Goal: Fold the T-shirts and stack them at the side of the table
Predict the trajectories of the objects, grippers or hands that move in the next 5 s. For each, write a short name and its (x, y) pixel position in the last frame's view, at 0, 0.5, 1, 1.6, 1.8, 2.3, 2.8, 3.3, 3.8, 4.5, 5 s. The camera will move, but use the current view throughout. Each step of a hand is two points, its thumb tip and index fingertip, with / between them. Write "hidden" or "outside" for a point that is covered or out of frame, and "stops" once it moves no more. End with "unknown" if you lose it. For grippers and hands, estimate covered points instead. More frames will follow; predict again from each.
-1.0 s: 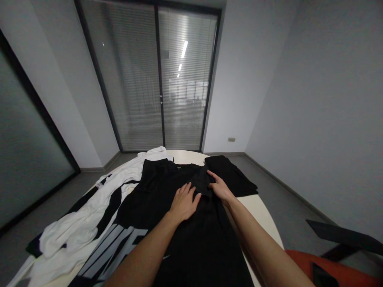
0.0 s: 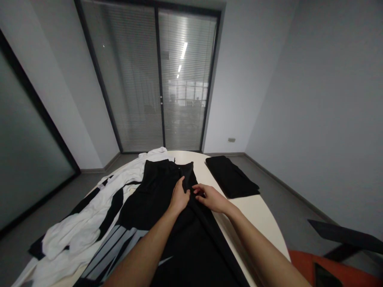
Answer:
black Nike T-shirt: (175, 231) (177, 228) (176, 229) (175, 230) (175, 230) (174, 230) (173, 230) (172, 231) (172, 230) (175, 220) (175, 216)
right hand: (197, 198)/(190, 189) (202, 197)/(196, 190) (204, 204)/(207, 199) (202, 212)/(202, 212) (211, 236)/(211, 228) (204, 252)/(197, 248) (197, 211)/(194, 208) (199, 203)/(194, 190) (196, 201)/(192, 191) (203, 195)/(198, 188) (204, 195)/(198, 188)

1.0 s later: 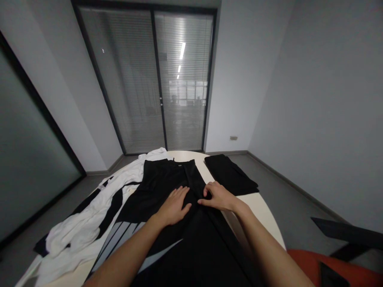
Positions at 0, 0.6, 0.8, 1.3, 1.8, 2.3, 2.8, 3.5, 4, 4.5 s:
black Nike T-shirt: (172, 227) (170, 229) (170, 228) (168, 228) (168, 228) (168, 229) (169, 228) (172, 219) (171, 215) (170, 214)
left hand: (190, 205)/(191, 190) (190, 208)/(192, 188) (189, 207)/(196, 193) (187, 199)/(189, 190) (186, 200)/(190, 190) (184, 202)/(190, 189) (186, 200)/(187, 189) (190, 193)/(193, 188) outside/(212, 275) outside/(222, 262)
right hand: (199, 203)/(204, 198) (195, 210)/(197, 211) (204, 233)/(206, 225) (194, 249)/(190, 245) (192, 209)/(190, 206) (196, 201)/(190, 189) (193, 200)/(189, 190) (200, 194)/(195, 187) (201, 193)/(195, 187) (197, 194)/(194, 186)

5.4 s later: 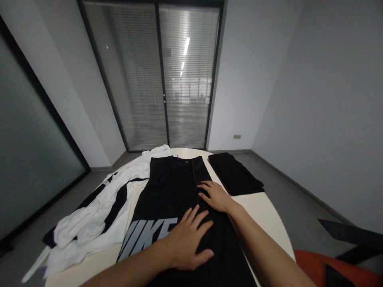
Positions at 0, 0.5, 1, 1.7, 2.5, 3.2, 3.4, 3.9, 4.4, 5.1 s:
black Nike T-shirt: (180, 218) (178, 216) (177, 215) (180, 210) (182, 216) stops
left hand: (212, 256)/(214, 222) (205, 237)/(209, 221) (205, 240)/(207, 220) (207, 249)/(209, 221) (212, 246)/(211, 219) (160, 184)/(159, 180) (157, 182)/(158, 179) (158, 182)/(156, 175) (157, 183)/(154, 175) (164, 186)/(159, 179)
right hand: (200, 194)/(197, 186) (193, 184)/(196, 178) (192, 173)/(194, 171) (190, 168)/(197, 162) (195, 178)/(194, 172) (199, 177)/(199, 172) (200, 174)/(198, 171) (191, 178)/(190, 177) (172, 183)/(167, 177) (158, 173)/(166, 169)

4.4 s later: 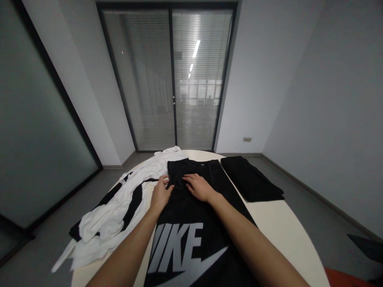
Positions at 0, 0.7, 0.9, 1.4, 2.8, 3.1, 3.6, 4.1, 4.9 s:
left hand: (172, 185)/(168, 177) (179, 188)/(175, 181) (181, 192)/(179, 185) (182, 198)/(183, 191) unknown
right hand: (187, 185)/(182, 179) (174, 174)/(180, 171) (178, 180)/(182, 174) (186, 173)/(184, 173) (179, 182)/(176, 179) (182, 189)/(179, 184) (173, 197)/(173, 182) (178, 176)/(174, 170) (174, 172)/(175, 163)

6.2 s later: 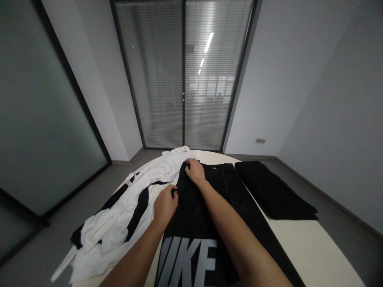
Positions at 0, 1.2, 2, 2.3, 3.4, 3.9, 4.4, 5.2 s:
black Nike T-shirt: (211, 230) (221, 239) (231, 241) (229, 239) (231, 240) (231, 239) (234, 238) (231, 242)
left hand: (175, 193)/(177, 188) (195, 208)/(194, 198) (225, 264)/(229, 231) (216, 249)/(222, 220) (225, 239)/(228, 234) (220, 245)/(232, 238) (225, 260)/(239, 242) (221, 261)/(229, 263)
right hand: (187, 168)/(184, 162) (192, 185)/(191, 175) (213, 182)/(210, 169) (222, 185)/(219, 180) (226, 197)/(226, 186) (215, 187)/(218, 190) (217, 186)/(219, 182) (225, 192)/(222, 192)

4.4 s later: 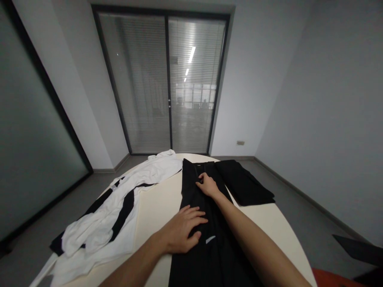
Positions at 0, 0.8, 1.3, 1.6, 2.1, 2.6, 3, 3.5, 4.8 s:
left hand: (199, 237)/(210, 223) (195, 239)/(202, 239) (202, 244)/(212, 225) (203, 241)/(209, 239) (208, 261)/(220, 229) (214, 265)/(223, 240) (204, 246)/(213, 218) (206, 246)/(213, 218) (205, 233)/(211, 222)
right hand: (197, 182)/(199, 179) (204, 187)/(201, 187) (199, 188)/(199, 188) (200, 187)/(201, 186) (202, 187)/(201, 183) (197, 177)/(199, 179) (190, 171)/(192, 175) (187, 167)/(187, 167) (199, 172)/(199, 173)

